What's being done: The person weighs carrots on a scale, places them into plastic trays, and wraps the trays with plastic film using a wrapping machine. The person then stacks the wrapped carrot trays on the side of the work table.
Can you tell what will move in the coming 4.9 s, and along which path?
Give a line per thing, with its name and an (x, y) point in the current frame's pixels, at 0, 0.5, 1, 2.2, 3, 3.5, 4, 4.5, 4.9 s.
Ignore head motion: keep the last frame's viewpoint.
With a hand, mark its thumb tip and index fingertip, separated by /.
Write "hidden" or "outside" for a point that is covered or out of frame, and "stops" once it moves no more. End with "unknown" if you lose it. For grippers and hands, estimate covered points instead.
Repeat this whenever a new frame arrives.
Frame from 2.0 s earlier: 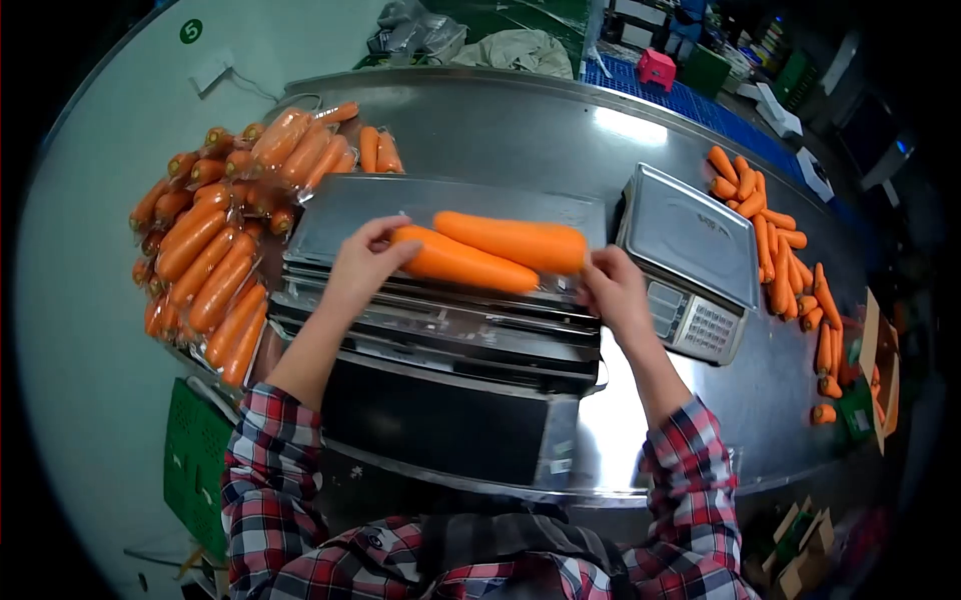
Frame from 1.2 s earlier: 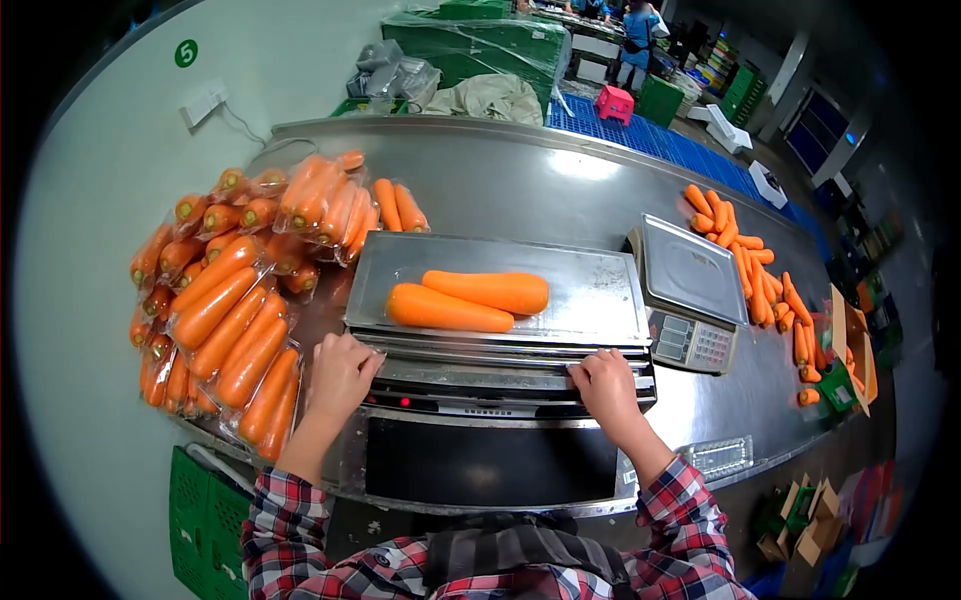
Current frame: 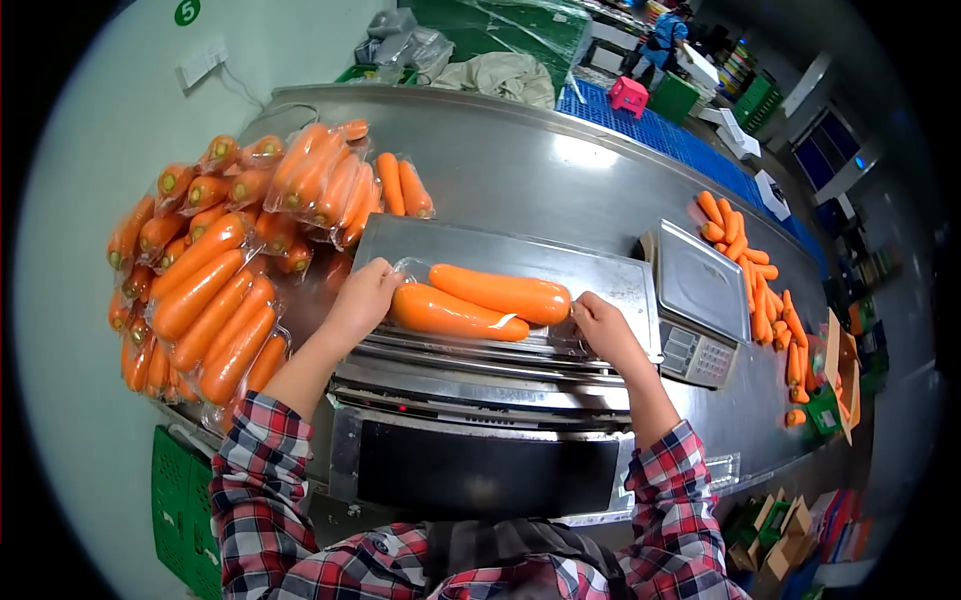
clear tray of two carrots: (480, 303) (452, 478) (440, 522) (412, 479) hidden hidden hidden hidden hidden
stack of clear plastic trays: (721, 471) (721, 471) (721, 471) (721, 471) (713, 474) (725, 467) (721, 467) (692, 473) (692, 473)
carrot: hidden hidden hidden hidden (783, 339) (783, 339) (783, 339) (786, 337) (776, 370)
clear plastic wrapping film: (480, 312) (456, 469) (490, 382) stops
left hand: (400, 273)/(388, 281) (357, 439)/(358, 449) (368, 534)/(378, 525) (305, 416)/(337, 439) (293, 193)/(300, 188) (711, 487)/(721, 474) (734, 447)/(736, 441) (735, 434)/(736, 428) (757, 410)/(752, 403)
right hand: (580, 297)/(579, 309) (556, 477)/(560, 488) (540, 476)/(543, 471) (540, 480)/(503, 463) (701, 497)/(700, 482) (710, 486)/(711, 482) (791, 416)/(790, 412) (785, 335)/(788, 340) (785, 386)/(776, 377)

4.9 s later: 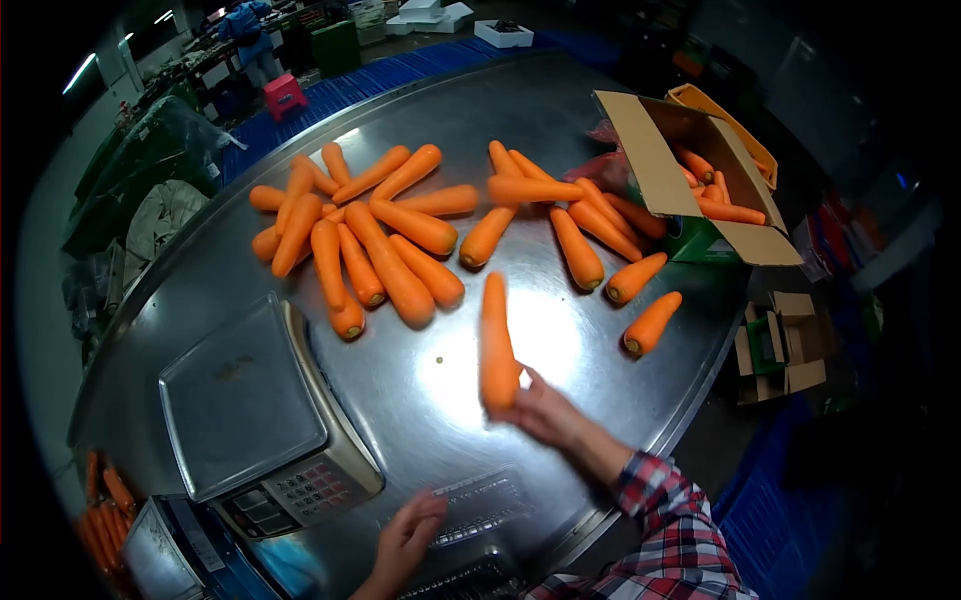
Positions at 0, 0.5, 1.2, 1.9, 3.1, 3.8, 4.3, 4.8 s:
clear plastic tray: (458, 507) (458, 507) (458, 507) (458, 507) (458, 507) (458, 507) (425, 513) (412, 513)
carrot: (497, 345) (474, 538) (431, 543) (421, 546) (416, 556) (415, 559) (411, 555) (396, 555)
carrot: (577, 249) (570, 241) (251, 417) (240, 438) (233, 448) (424, 531) (419, 531) (403, 530)
left hand: (435, 519)/(429, 501) (464, 557)/(463, 522) (405, 569)/(395, 544) (402, 568)/(385, 542) (400, 572)/(372, 546) (389, 582)/(370, 556) (374, 571)/(349, 543) (354, 573)/(343, 550)
right hand: (513, 391)/(498, 366) (571, 263)/(586, 232) (282, 438)/(251, 408) (351, 485)/(338, 447) (250, 485)/(254, 436) (476, 543)/(453, 522) (486, 517)/(479, 503) (482, 508)/(479, 504)

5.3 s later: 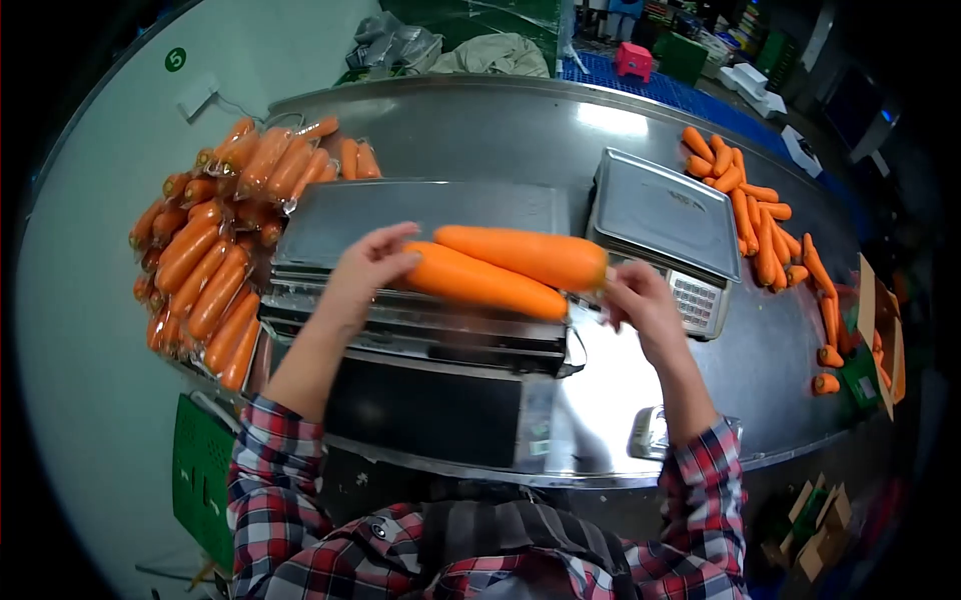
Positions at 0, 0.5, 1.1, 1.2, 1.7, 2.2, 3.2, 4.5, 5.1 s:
clear plastic tray: (503, 273) (365, 237) (365, 237) (365, 237) (365, 237) (366, 239) (339, 406) (316, 432) (218, 142)
carrot: (480, 280) (349, 247) (349, 247) (349, 247) (349, 247) (350, 249) (327, 422) (301, 447) (212, 141)
carrot: (524, 256) (379, 225) (379, 225) (379, 225) (379, 225) (379, 226) (346, 390) (325, 420) (226, 142)
clear plastic wrapping film: hidden (382, 305) (382, 304) (376, 310) (385, 228) (397, 256) (414, 315) stops
left hand: (416, 255)/(414, 228) (283, 261)/(276, 251) (285, 284)/(279, 285) (274, 277)/(275, 288) (303, 187)/(306, 192) (305, 221)/(312, 219) (272, 402)/(275, 417) (260, 377)/(287, 401) (187, 162)/(197, 156)
right hand: (610, 279)/(610, 280) (480, 275)/(491, 277) (456, 300)/(465, 307) (457, 300)/(459, 321) (450, 176)/(450, 186) (447, 214)/(456, 215) (420, 378)/(424, 358) (391, 404)/(383, 404) (487, 419)/(481, 416)

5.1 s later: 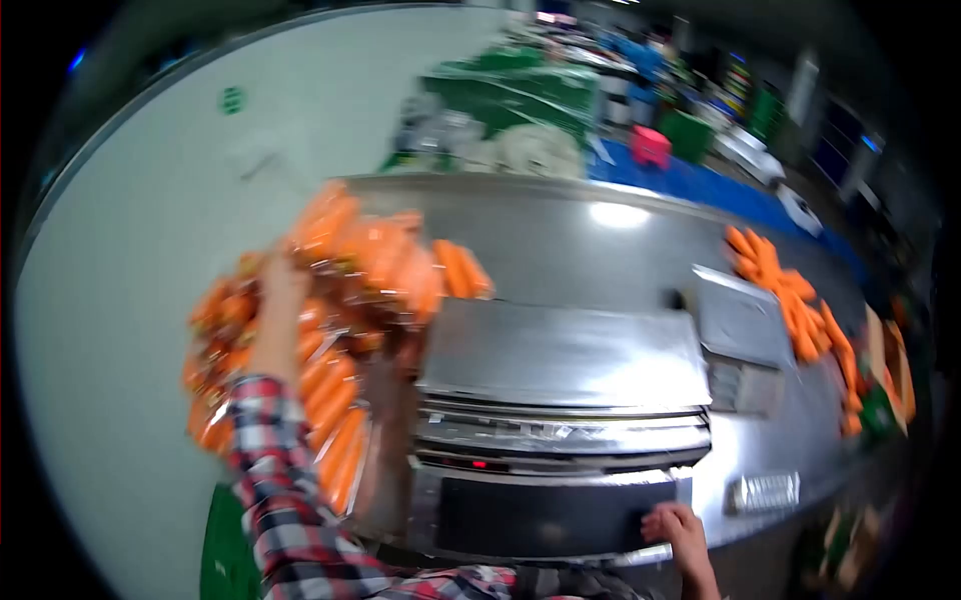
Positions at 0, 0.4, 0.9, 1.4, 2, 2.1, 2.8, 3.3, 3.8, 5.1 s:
carrot: hidden hidden (788, 306) (788, 306) (788, 301) (799, 312) (801, 425) (788, 454) (784, 456) (774, 453)
carrot: hidden hidden (805, 342) (805, 342) (805, 342) (805, 342) (805, 342) (805, 340) (809, 379) (793, 436)
left hand: (277, 239)/(288, 235) (289, 293)/(297, 283) (768, 487)/(769, 464) (775, 454)/(785, 449) (778, 473)/(778, 464) (777, 466)/(779, 457) (794, 402)/(788, 416) (777, 464)/(782, 446) (776, 465)/(776, 444) unknown
right hand: (666, 511)/(655, 510) (753, 518)/(756, 499) (770, 510)/(775, 505) (825, 396)/(825, 390) (788, 316)/(786, 319) (808, 325)/(804, 331) (811, 416)/(817, 427) (817, 351)/(821, 349) (836, 377)/(825, 382) unknown

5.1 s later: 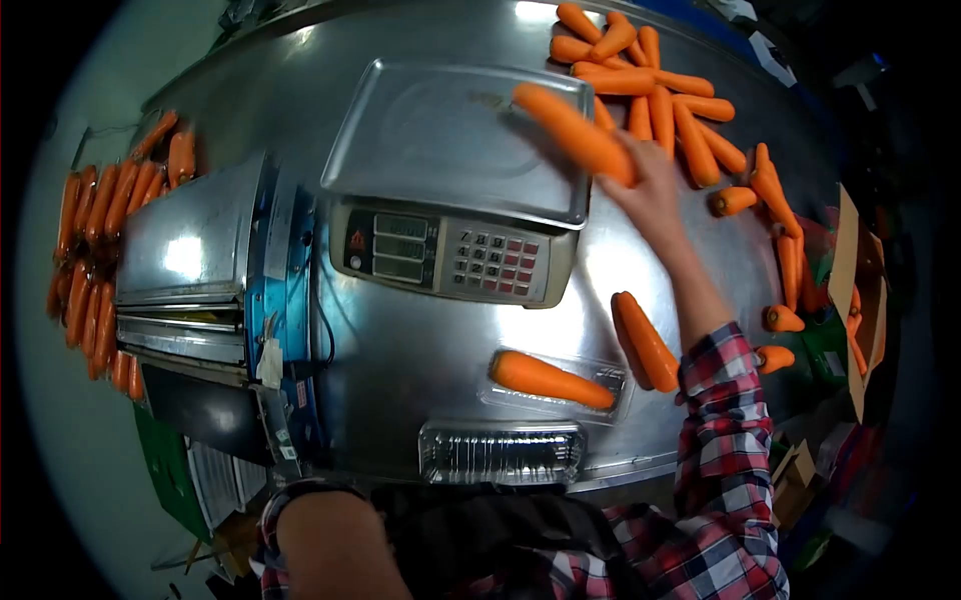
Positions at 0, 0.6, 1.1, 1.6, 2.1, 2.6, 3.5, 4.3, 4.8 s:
carrot: (550, 379) (550, 379) (550, 379) (550, 379) (555, 385) (552, 383) (554, 381) (496, 376) (484, 379)
carrot: (647, 342) (637, 329) (743, 217) stops
carrot: hidden (520, 184) (520, 184) (597, 183) (867, 334) hidden hidden hidden hidden
carrot: (695, 145) (695, 145) (695, 145) (695, 145) (695, 145) (695, 145) (521, 172) (515, 174) (506, 170)

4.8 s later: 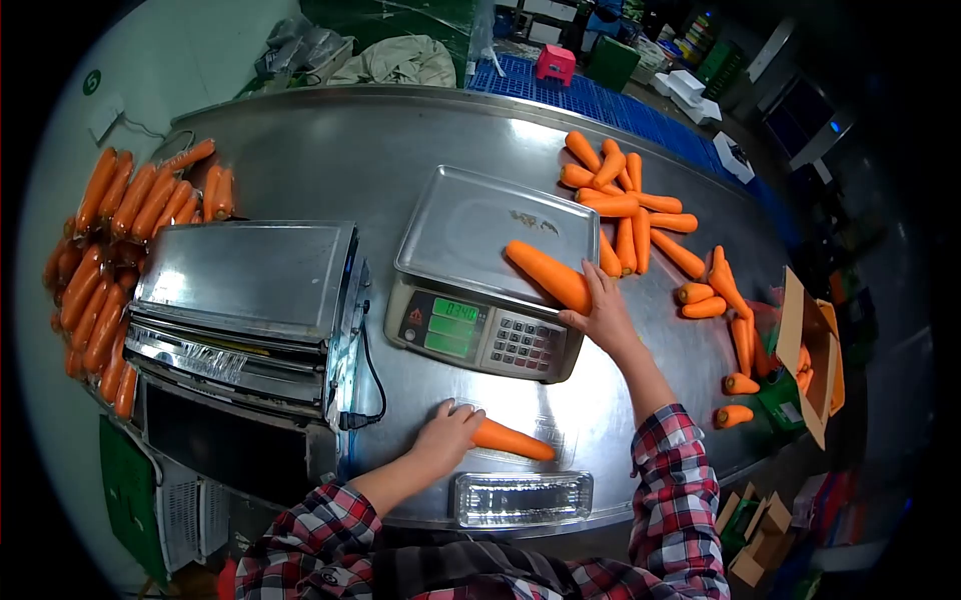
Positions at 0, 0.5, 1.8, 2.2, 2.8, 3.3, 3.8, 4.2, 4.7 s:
carrot: (506, 439) (494, 434) (504, 440) (504, 439) (501, 443) (490, 442) (489, 442) (488, 446) (492, 450)
carrot: (550, 276) (714, 373) hidden hidden hidden hidden hidden hidden hidden
carrot: (641, 240) (641, 240) (649, 260) (618, 302) (565, 427) (525, 429) (529, 420) (527, 432) (523, 435)
left hand: (469, 446)/(480, 414) (463, 445)/(476, 414) (476, 448)/(485, 410) (472, 449)/(480, 417) (468, 452)/(478, 422) (459, 457)/(462, 418) (459, 458)/(456, 421) (460, 462)/(455, 431) (457, 470)/(461, 431)
right hand: (572, 310)/(589, 270) (726, 385)/(713, 386) (660, 276)/(650, 274) (621, 343)/(609, 310) (591, 434)/(593, 408) (555, 454)/(571, 422) (566, 441)/(571, 416) (553, 440)/(558, 412) (576, 425)/(575, 411)

